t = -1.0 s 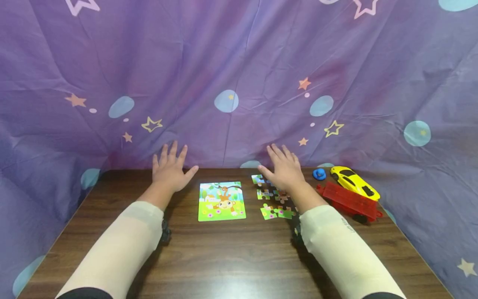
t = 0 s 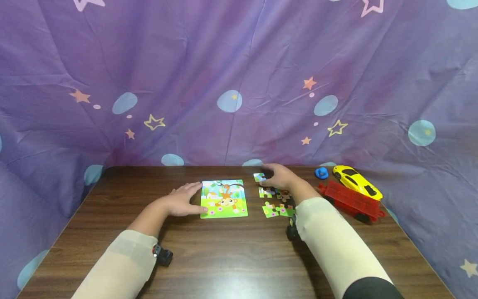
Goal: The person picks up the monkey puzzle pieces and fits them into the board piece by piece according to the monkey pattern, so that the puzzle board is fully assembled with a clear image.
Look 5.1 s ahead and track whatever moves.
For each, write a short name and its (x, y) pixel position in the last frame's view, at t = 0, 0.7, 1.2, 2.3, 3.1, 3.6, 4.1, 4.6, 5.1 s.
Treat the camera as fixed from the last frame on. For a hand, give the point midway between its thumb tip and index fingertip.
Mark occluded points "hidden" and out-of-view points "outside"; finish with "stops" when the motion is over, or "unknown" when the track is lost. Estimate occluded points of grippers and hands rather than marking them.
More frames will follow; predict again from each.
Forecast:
pale green and blue corner puzzle piece: (260, 177) (260, 177) (244, 173) (213, 187) stops
right hand: (268, 172) (266, 174) (248, 173) (220, 188) (219, 190) (219, 189) (244, 175) (273, 168) (285, 172)

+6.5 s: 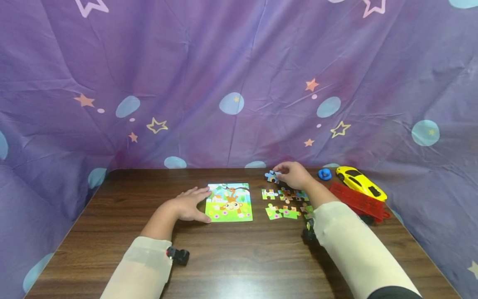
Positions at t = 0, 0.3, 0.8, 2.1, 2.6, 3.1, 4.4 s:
blue edge puzzle piece with branch: (273, 177) (264, 178) (244, 183) (228, 190) stops
right hand: (281, 173) (272, 174) (252, 179) (237, 190) (236, 190) (236, 189) (287, 172)

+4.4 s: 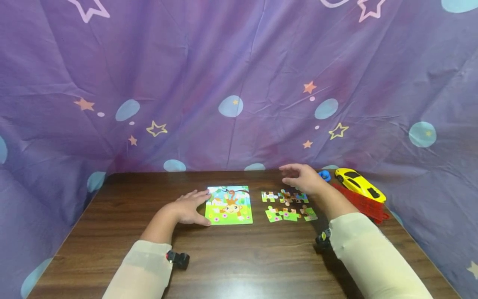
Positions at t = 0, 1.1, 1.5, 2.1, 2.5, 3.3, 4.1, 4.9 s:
blue and white corner puzzle piece with branch: hidden (295, 182) (295, 182) (294, 180) (284, 178) (254, 184) (241, 192) (241, 192)
right hand: (286, 174) (299, 180) (300, 181) (296, 178) (286, 175) (257, 180) (249, 192) (247, 192)

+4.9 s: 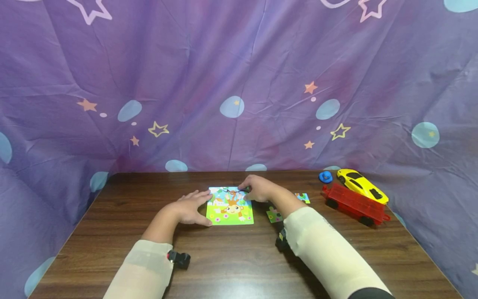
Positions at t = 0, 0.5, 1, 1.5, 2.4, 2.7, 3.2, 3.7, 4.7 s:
green and white edge puzzle piece with house: hidden hidden hidden hidden (269, 197) (270, 196) (267, 196) (245, 193) (217, 200)
right hand: (248, 193) (248, 193) (248, 193) (256, 185) (276, 192) (276, 194) (273, 192) (250, 190) (227, 197)

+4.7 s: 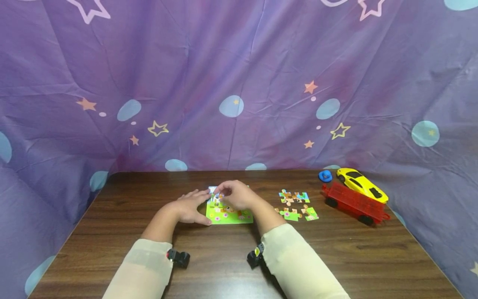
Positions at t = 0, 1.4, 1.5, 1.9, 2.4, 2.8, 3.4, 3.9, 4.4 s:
right hand: (227, 197) (223, 202) (223, 202) (234, 192) (270, 185) (287, 185) (292, 194) stops

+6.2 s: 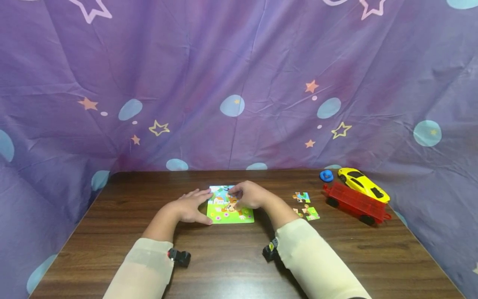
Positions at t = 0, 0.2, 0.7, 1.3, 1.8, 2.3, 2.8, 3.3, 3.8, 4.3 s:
right hand: (239, 199) (238, 200) (238, 200) (235, 200) (236, 201) (237, 201) (256, 187) (296, 186) (302, 191) (303, 194)

